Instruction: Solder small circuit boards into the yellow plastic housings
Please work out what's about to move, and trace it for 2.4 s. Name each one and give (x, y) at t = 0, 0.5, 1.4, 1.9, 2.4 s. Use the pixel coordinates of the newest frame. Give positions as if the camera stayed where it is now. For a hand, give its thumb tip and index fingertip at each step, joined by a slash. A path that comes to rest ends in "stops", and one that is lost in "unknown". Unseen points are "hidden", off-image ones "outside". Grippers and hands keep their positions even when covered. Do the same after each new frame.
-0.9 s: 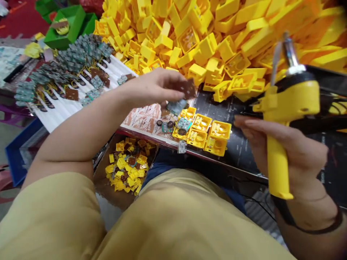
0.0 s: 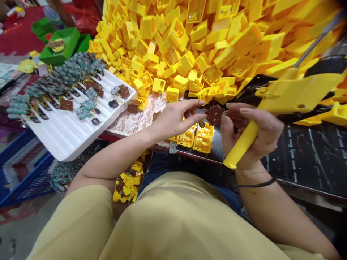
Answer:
yellow soldering gun: (282, 100) (276, 140) (288, 124) (268, 118) (250, 112)
teal circuit board with wired brown board: (210, 114) (219, 135) (217, 128) (225, 125) (218, 126)
left hand: (207, 115)/(209, 110) (216, 125)/(214, 128) (221, 124)/(213, 133) (208, 126)/(218, 116) (218, 120)/(228, 119)
right hand: (218, 122)/(247, 109) (222, 147)/(227, 147) (218, 150)/(242, 135) unknown

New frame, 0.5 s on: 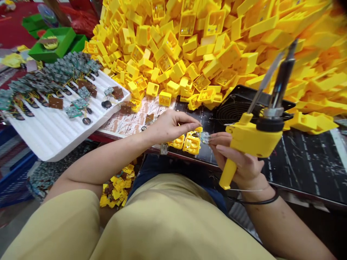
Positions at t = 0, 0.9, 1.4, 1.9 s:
yellow soldering gun: (250, 142) (257, 128) (242, 122) (228, 117)
teal circuit board with wired brown board: (204, 137) (203, 130) (209, 128) (202, 129)
left hand: (202, 127)/(200, 131) (206, 127)/(199, 135) (195, 129)/(204, 120) (202, 123)/(211, 122)
right hand: (208, 149)/(211, 148) (204, 151)/(222, 137) unknown

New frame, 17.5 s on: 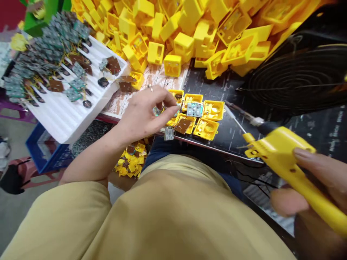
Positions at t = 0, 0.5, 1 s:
left hand: (179, 111)/(176, 110) (181, 129)/(184, 127) (172, 125)/(182, 114)

